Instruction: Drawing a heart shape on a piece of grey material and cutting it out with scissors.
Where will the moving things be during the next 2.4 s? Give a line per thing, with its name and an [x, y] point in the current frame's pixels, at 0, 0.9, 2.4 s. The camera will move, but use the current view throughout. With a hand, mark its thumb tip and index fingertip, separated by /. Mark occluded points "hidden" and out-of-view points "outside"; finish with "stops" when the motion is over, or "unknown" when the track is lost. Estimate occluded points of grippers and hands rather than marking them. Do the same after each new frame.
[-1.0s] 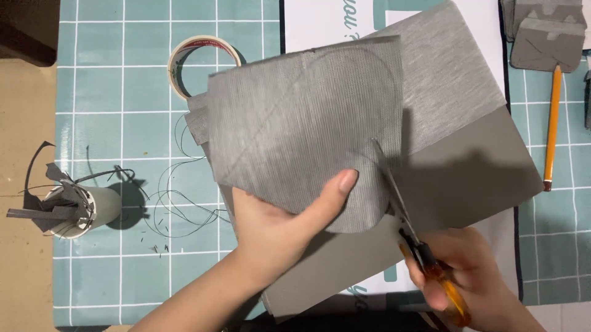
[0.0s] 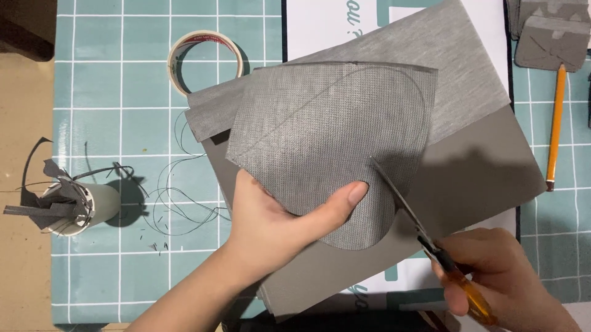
grey textured material with heart outline: [334, 149] [347, 159] [378, 178]
orange-handled scissors: [430, 247] [434, 252] [456, 269]
left hand: [361, 188]/[341, 163] [363, 209]/[345, 157] [324, 167]/[324, 120]
right hand: [431, 275]/[449, 284] [448, 290]/[463, 295] [516, 319]/[469, 321]

